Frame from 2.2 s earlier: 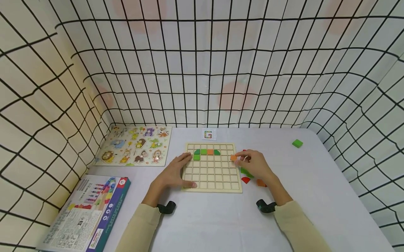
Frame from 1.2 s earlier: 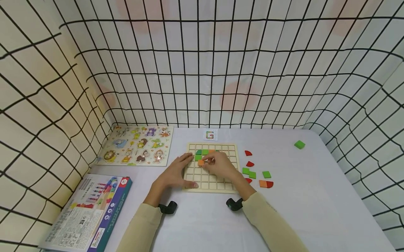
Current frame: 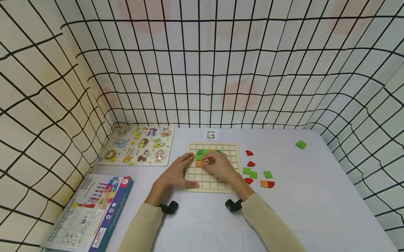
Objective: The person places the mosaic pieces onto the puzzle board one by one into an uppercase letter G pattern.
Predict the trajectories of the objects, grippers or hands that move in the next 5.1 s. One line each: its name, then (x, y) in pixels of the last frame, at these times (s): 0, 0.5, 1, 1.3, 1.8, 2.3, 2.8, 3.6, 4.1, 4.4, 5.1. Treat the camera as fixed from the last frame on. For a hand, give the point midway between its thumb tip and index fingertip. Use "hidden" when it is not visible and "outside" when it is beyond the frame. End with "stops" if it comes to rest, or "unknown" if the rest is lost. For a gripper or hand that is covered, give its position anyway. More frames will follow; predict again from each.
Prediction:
green square tile: (268, 174) (268, 174) (268, 174) (268, 174) (268, 174) (268, 173) (262, 168) (227, 166) (208, 168) (203, 169) (199, 170)
right hand: (205, 163) (220, 160) (243, 164) (256, 167) (271, 172) (271, 174) (266, 169) (230, 168) (211, 169) (205, 169) (202, 170)

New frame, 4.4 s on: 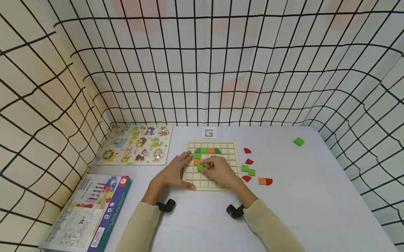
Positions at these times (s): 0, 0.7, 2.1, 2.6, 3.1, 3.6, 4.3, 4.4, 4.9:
red quarter-circle tile: (249, 161) (249, 161) (249, 161) (249, 161) (249, 161) (247, 161) (215, 166) (211, 168) (200, 172)
right hand: (203, 168) (200, 169) (243, 160) (253, 161) (253, 161) (251, 162) (219, 169) (215, 170) (204, 174)

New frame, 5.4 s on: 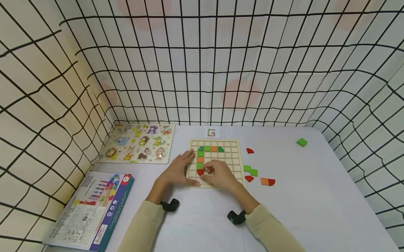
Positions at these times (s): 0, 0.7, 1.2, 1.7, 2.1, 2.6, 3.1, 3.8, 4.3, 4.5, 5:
green square tile: (254, 172) (254, 172) (254, 172) (254, 171) (254, 171) (254, 172) (250, 168) (230, 164) (215, 167) (211, 169) (208, 173)
right hand: (204, 174) (205, 174) (220, 169) (243, 169) (255, 171) (258, 173) (254, 169) (233, 166) (218, 168) (214, 170) (211, 174)

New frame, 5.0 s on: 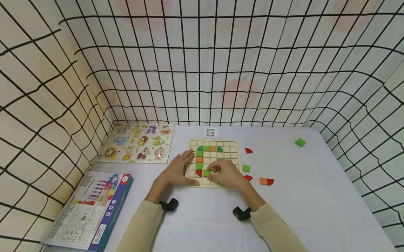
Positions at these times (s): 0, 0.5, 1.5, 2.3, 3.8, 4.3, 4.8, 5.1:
orange square tile: (263, 181) (263, 181) hidden hidden (260, 172) (252, 167) (240, 167) (231, 168)
right hand: (210, 174) (210, 174) (235, 168) (260, 174) (264, 173) (256, 168) (244, 168) (236, 169)

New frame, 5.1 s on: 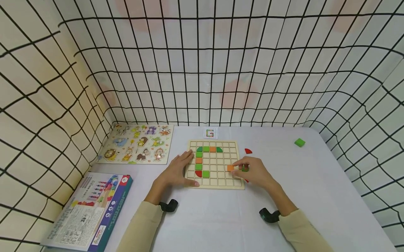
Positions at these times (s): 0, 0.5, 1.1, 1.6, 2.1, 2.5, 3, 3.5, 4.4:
orange square tile: (230, 168) (220, 171) (214, 174) stops
right hand: (235, 169) (224, 172) (218, 175) (217, 175) (225, 172) (238, 170) (255, 172) (269, 176) (271, 179)

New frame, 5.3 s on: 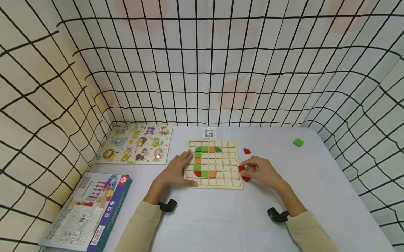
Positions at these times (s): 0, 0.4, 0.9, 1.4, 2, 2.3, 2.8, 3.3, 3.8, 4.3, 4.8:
red quarter-circle tile: (242, 169) (226, 170) (222, 173) stops
green square tile: (245, 168) (245, 168) (245, 168) (245, 168) (245, 168) (245, 168) (245, 168) (245, 168) (242, 165) (233, 163) (224, 165)
right hand: (243, 170) (227, 171) (223, 174) (221, 175) (230, 170) (238, 169) (250, 169) (250, 169) (248, 166) (238, 165) (229, 166)

